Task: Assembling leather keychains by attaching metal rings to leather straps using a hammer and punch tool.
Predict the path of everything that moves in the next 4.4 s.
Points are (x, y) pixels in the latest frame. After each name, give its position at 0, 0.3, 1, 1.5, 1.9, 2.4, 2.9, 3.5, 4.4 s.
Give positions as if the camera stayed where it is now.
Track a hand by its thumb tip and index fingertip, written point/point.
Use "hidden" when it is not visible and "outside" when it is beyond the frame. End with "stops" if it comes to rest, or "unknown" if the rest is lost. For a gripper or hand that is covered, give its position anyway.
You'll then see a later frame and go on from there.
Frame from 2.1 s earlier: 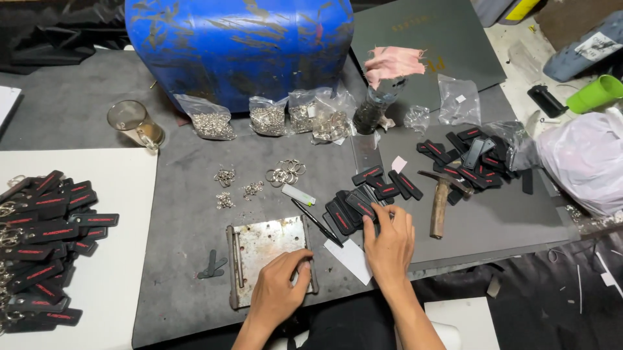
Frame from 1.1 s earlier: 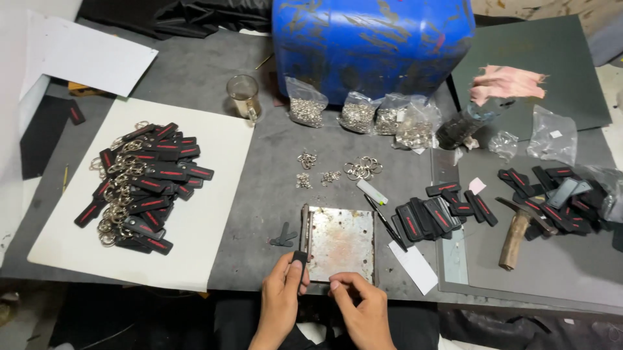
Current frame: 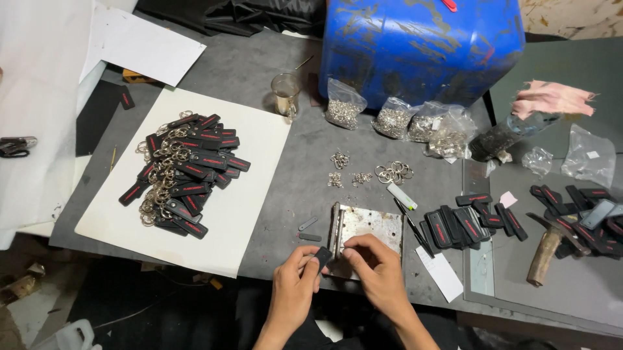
black leather tag with red stripe: (320, 259) (350, 264) (358, 274) (347, 269) (354, 270) (356, 275) (345, 269) (355, 276) (351, 277)
short narrow dark leather strap: (360, 256) (371, 263) (379, 269) (378, 273) (372, 273) (371, 270) (369, 268) (378, 278) (370, 276)
left hand: (314, 259)/(323, 256) (344, 263)/(352, 259) (364, 272)/(368, 274) (365, 267)/(356, 284) (369, 269)/(370, 280) (367, 275)/(370, 275) (357, 266)/(359, 274) (375, 277)/(371, 278) (367, 276)/(368, 277)
right hand: (348, 251)/(345, 248) (371, 264)/(368, 252) (377, 273)/(377, 256) (377, 273)/(374, 269) (373, 272)/(371, 270) (372, 277)/(365, 272) (387, 270)/(380, 270) (381, 278)/(377, 283) (376, 276)/(371, 277)

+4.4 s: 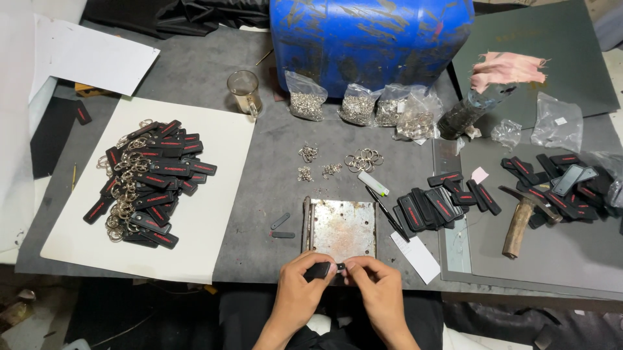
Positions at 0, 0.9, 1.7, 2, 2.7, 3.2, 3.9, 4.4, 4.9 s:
black leather tag with red stripe: (318, 270) (333, 266) (330, 267) (329, 268) (309, 261) (303, 247) (312, 238) (327, 254) (328, 260)
short narrow dark leather strap: (340, 266) (347, 255) (345, 256) (344, 256) (321, 247) (314, 233) (325, 223) (342, 240) (343, 247)
left hand: (335, 267)/(337, 268) (330, 265)/(339, 261) (331, 266)/(335, 264) (330, 266)/(333, 268) (310, 259)/(313, 259) (301, 247)/(306, 248) (312, 237)/(314, 236) (330, 253)/(330, 251) (331, 260)/(332, 258)
right hand: (348, 265)/(342, 267) (348, 258)/(348, 250) (345, 259)/(345, 252) (346, 258)/(344, 251) (360, 228)/(356, 226) (323, 177)/(326, 178) (331, 241)/(331, 241) (338, 256)/(336, 253) (337, 262)/(343, 254)

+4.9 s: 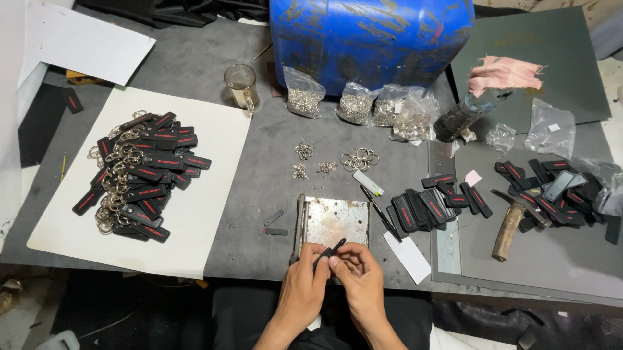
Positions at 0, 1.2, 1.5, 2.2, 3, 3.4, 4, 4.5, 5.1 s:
short narrow dark leather strap: (338, 245) (341, 244) (344, 244) (344, 246) (348, 259) (348, 259) (354, 256) (349, 257) (349, 255)
left hand: (325, 258)/(326, 256) (324, 259)/(325, 258) (329, 260)/(332, 256) (328, 261)/(332, 250) (322, 255)/(330, 249) (336, 262)/(338, 264) (331, 259)/(336, 252) (331, 263)/(333, 261) (332, 263)/(337, 268)
right hand: (330, 260)/(337, 252) (332, 255)/(334, 266) (334, 253)/(337, 267) (336, 258)/(336, 254) (345, 263)/(345, 258) (342, 263)/(344, 258) (346, 258)/(347, 258) (339, 261)/(340, 259) (337, 260)/(337, 258)

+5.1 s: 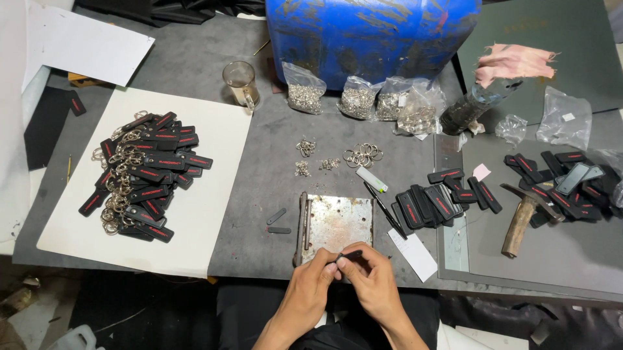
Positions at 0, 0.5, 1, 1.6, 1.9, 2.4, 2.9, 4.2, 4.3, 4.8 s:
black leather tag with red stripe: (333, 261) (328, 260) (325, 267) (327, 260) (330, 256) (330, 241) (333, 241) (326, 246) (324, 247) (298, 237)
short narrow dark leather strap: (351, 255) (348, 251) (343, 262) (347, 255) (354, 248) (348, 238) (346, 238) (345, 234) (344, 234) (313, 220)
tiny silver rivet: hidden (339, 254) hidden hidden hidden (339, 239) (341, 240) hidden hidden hidden
left hand: (334, 263)/(339, 267) (335, 261)/(337, 251) (336, 264)/(342, 265) (336, 256)/(341, 261) (338, 252)/(343, 261) (336, 238)/(329, 237) (334, 238)/(328, 239) (331, 243)/(337, 252) (329, 243)/(335, 252) (300, 233)/(308, 238)
right hand: (339, 260)/(340, 258) (343, 258)/(343, 246) (349, 256)/(343, 258) (354, 253)/(348, 249) (352, 254)/(350, 243) (347, 239)/(344, 235) (344, 241)/(349, 235) (349, 235)/(344, 242) (347, 234)/(342, 241) (357, 178)/(355, 170)

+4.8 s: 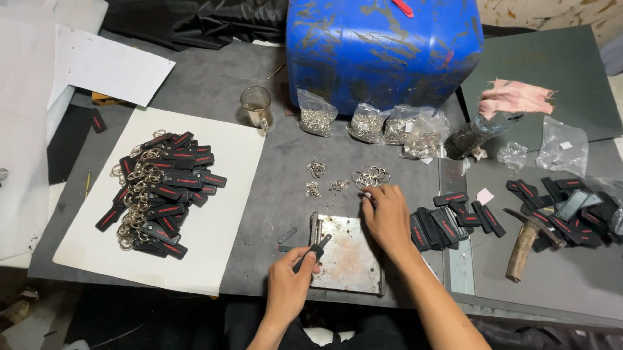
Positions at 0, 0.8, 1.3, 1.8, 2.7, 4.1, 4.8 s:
black leather tag with red stripe: (310, 257) (303, 251) (293, 251) (290, 252) (293, 248) (341, 267) (339, 270)
short narrow dark leather strap: (324, 241) (316, 234) (304, 237) (301, 238) (305, 233) (359, 256) (358, 257)
left hand: (312, 254)/(320, 258) (304, 248)/(312, 251) (294, 250)/(302, 254) (290, 251)/(299, 256) (294, 246)/(302, 249) (346, 264)/(354, 266) (344, 266)/(353, 268)
right hand: (366, 200)/(364, 192) (331, 224)/(329, 225) (327, 209)/(325, 206) (332, 191)/(332, 187) (329, 171)/(326, 169) (369, 245)/(364, 238) (367, 245)/(363, 240)

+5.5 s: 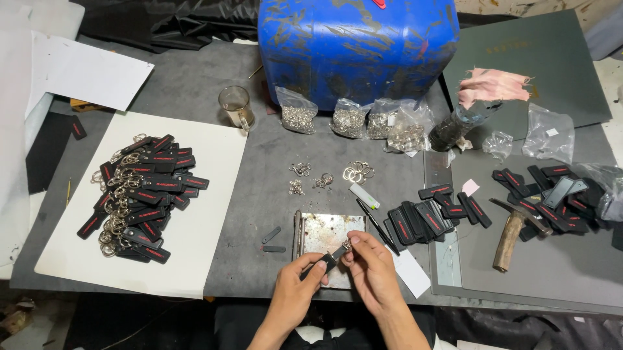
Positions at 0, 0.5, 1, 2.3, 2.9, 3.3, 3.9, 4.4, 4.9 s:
short narrow dark leather strap: (340, 252) (337, 252) (330, 265) (339, 267) (336, 259) stops
silver key ring with chain: (348, 245) hidden hidden (354, 264) (348, 256) stops
left hand: (324, 262)/(333, 264) (323, 262)/(331, 267) (324, 269)/(328, 283) (329, 269)/(334, 269) (328, 260)/(321, 257) stops
right hand: (352, 240)/(349, 235) (343, 251)/(335, 247) (334, 263)/(330, 260) (344, 268)/(339, 268) (341, 257)/(337, 254) (342, 256)/(338, 254) (338, 260)/(339, 255) (341, 259)/(340, 258) (326, 215)/(326, 215)

